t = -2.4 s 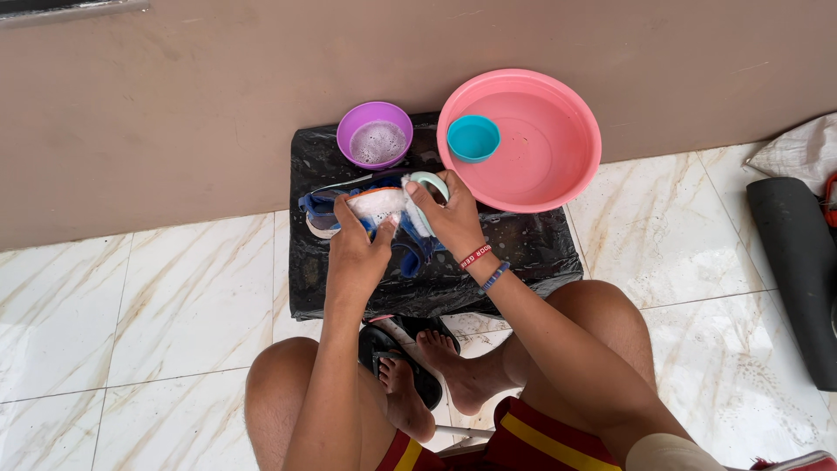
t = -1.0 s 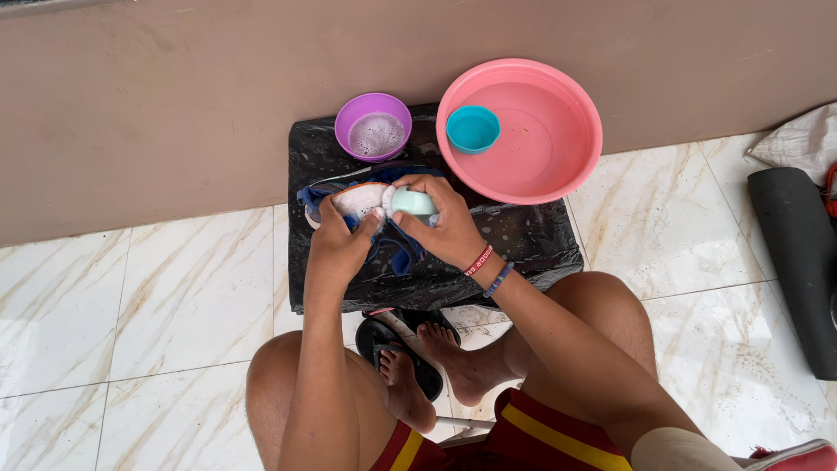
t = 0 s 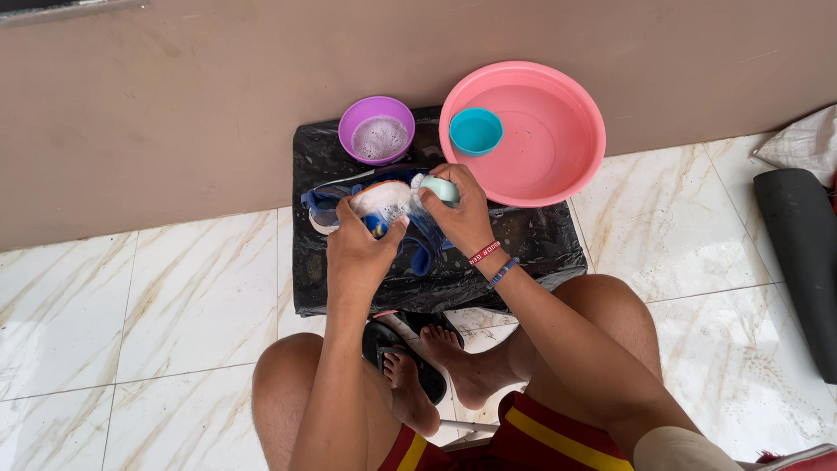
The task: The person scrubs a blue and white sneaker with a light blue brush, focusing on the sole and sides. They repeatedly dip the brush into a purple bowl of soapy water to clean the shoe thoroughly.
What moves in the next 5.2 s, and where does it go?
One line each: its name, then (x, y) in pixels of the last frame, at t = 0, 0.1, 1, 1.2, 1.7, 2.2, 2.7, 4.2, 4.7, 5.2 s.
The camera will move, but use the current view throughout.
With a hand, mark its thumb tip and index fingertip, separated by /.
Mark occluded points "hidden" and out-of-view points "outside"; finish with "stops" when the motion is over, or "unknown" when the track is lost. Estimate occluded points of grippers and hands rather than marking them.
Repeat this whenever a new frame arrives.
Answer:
blue sneaker with white and orange sole: (405, 220) (402, 218) (404, 216) (395, 214) (400, 214) (399, 217) (407, 217) (397, 219) (389, 219) (388, 216)
light blue scrub brush: (434, 190) (426, 192) (434, 177) (414, 210) (428, 179) (410, 210) (434, 176) (435, 191) (425, 204) (420, 197)
left hand: (394, 213)/(343, 197) (396, 215)/(345, 199) (406, 221)/(352, 196) (404, 223)/(353, 196) (409, 222)/(356, 193) (415, 224)/(366, 192) (417, 228)/(365, 195) (407, 227)/(351, 184) (390, 220)/(346, 186) (380, 216)/(335, 194)
right hand: (423, 188)/(432, 189) (414, 195)/(427, 192) (421, 175)/(432, 174) (395, 219)/(408, 209) (409, 180)/(423, 176) (386, 224)/(406, 203) (408, 179)/(431, 172) (414, 196)/(433, 181) (410, 214)/(429, 191) (407, 203)/(425, 187)

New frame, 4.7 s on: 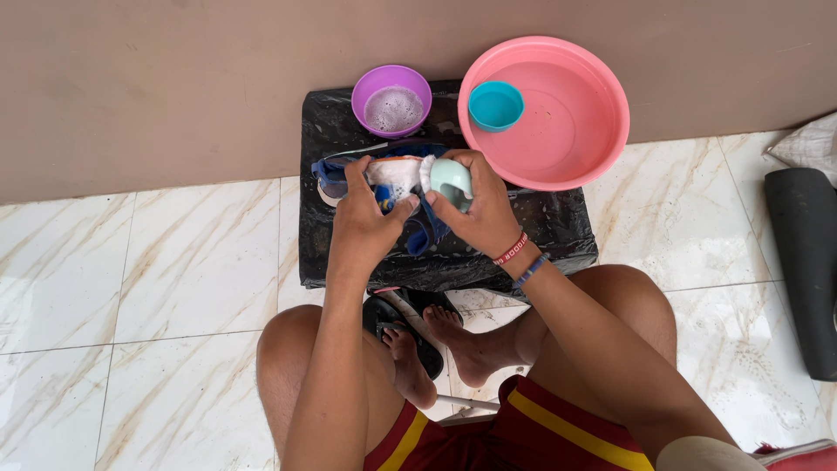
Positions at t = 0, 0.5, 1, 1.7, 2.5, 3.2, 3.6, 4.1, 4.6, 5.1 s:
blue sneaker with white and orange sole: (408, 194) (406, 190) (415, 193) (415, 200) (417, 206) (457, 243) stops
light blue scrub brush: (446, 179) (440, 172) (452, 172) (433, 161) (452, 174) (470, 195) (481, 203) (449, 221) (429, 244) (435, 221)
left hand: (410, 194)/(364, 156) (398, 190)/(352, 165) (403, 192)/(354, 166) (418, 198)/(371, 165) (389, 203)/(350, 168) (430, 232)/(397, 227) (430, 232)/(397, 226) (420, 243)/(405, 223) (419, 249)/(413, 221) (419, 244)/(410, 215)
right hand: (430, 189)/(451, 167) (426, 178)/(445, 162) (443, 166)/(461, 163) (417, 168)/(431, 150) (441, 188)/(452, 167) (472, 214)/(477, 186) (484, 225)/(487, 196) (439, 230)/(449, 218) (423, 254)/(420, 241) (429, 228)/(437, 216)

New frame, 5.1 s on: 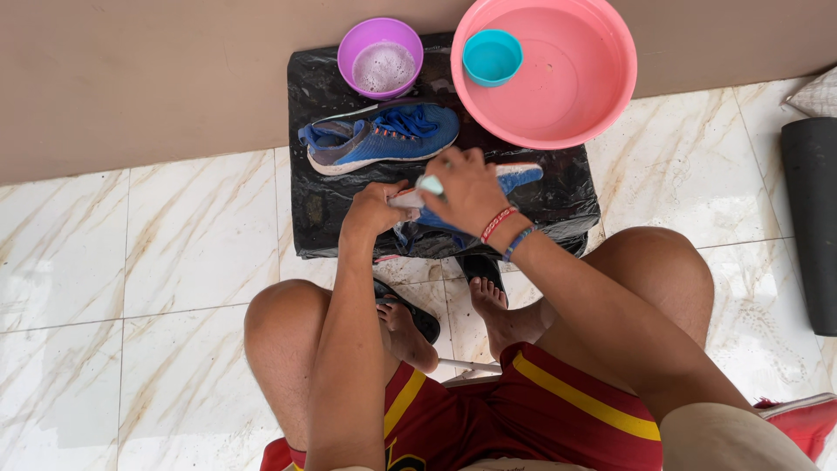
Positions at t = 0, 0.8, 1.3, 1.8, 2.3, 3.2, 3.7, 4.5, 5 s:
light blue scrub brush: (432, 186) (429, 181) (418, 205) (435, 181) (421, 211) (437, 62) (367, 69) (444, 96) (503, 163)
left hand: (416, 210)/(407, 181) (413, 210)/(407, 182) (406, 214)/(403, 184) (412, 213)/(407, 181) (408, 213)/(406, 185) (414, 205)/(401, 183) (390, 199)/(398, 186) (434, 221)/(410, 178) (438, 221)/(426, 191)
right hand: (425, 193)/(433, 181) (420, 190)/(430, 175) (408, 214)/(411, 200) (428, 188)/(434, 177) (413, 222)/(413, 211) (436, 39)/(461, 59) (355, 68)/(368, 57) (434, 83)/(442, 86) (492, 173)/(503, 164)

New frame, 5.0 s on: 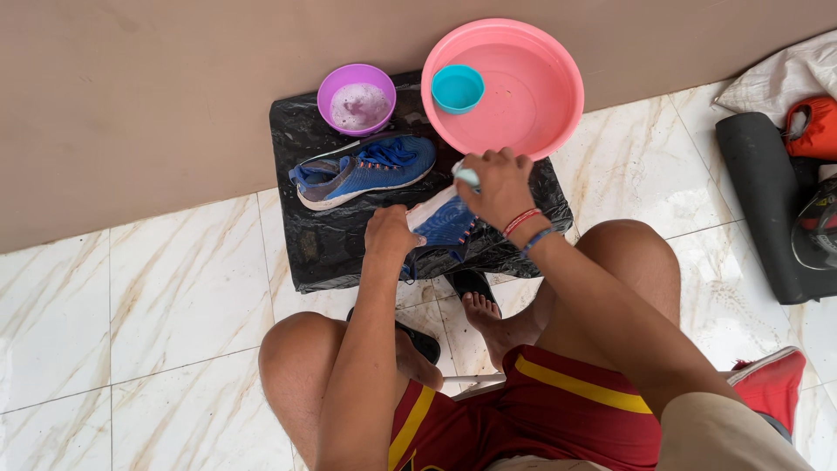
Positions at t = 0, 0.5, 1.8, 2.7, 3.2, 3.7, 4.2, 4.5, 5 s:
blue sneaker with white and orange sole: (447, 217) (435, 210) (435, 217) stops
light blue scrub brush: (467, 175) (428, 211) (452, 177) (431, 188) (409, 211) (446, 173) (461, 164) (433, 198) (451, 176)
right hand: (459, 186)/(467, 176) (422, 217)/(424, 210) (444, 185)/(451, 173) (424, 197)/(432, 182) (403, 218)/(407, 212) (437, 179)/(450, 171) (453, 171)/(462, 162) (427, 210)/(431, 197) (445, 185)/(451, 175)

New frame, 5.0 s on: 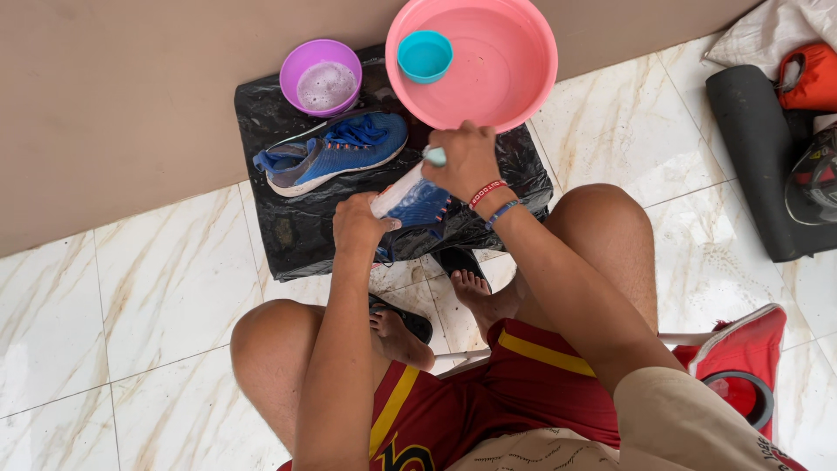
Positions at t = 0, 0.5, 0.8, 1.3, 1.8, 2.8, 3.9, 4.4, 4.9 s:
blue sneaker with white and orange sole: (418, 199) (419, 197) (415, 204) (419, 200) (419, 200) (415, 200) (387, 207) stops
light blue scrub brush: (435, 156) (444, 148) (425, 174) (441, 148) (432, 153) (477, 116) (417, 170) (396, 190) (406, 179)
left hand: (398, 221)/(379, 196) (395, 220)/(376, 194) (397, 222)/(378, 197) (396, 222)/(379, 196) (395, 222)/(380, 197) (412, 197)/(414, 171) (378, 194)/(384, 171) stops
right hand: (429, 166)/(435, 155) (438, 159)/(445, 145) (417, 186)/(424, 173) (435, 158)/(443, 145) (424, 161)/(434, 150) (470, 115)/(478, 118) (407, 179)/(418, 170) (390, 193)/(395, 187) (397, 185)/(402, 174)

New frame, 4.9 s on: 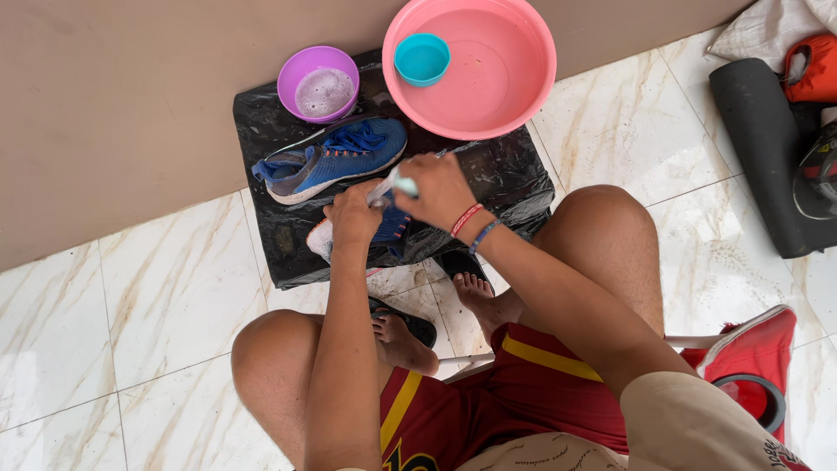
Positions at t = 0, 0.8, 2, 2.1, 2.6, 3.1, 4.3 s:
light blue scrub brush: (404, 184) (398, 192) (424, 164) (410, 180) (406, 187) (423, 166) (402, 187)
right hand: (395, 191)/(401, 180) (391, 197)/(395, 190) (411, 168)/(423, 162) (399, 189)/(412, 181) (396, 195)/(405, 190) (414, 175)/(423, 167) (395, 193)/(401, 190)

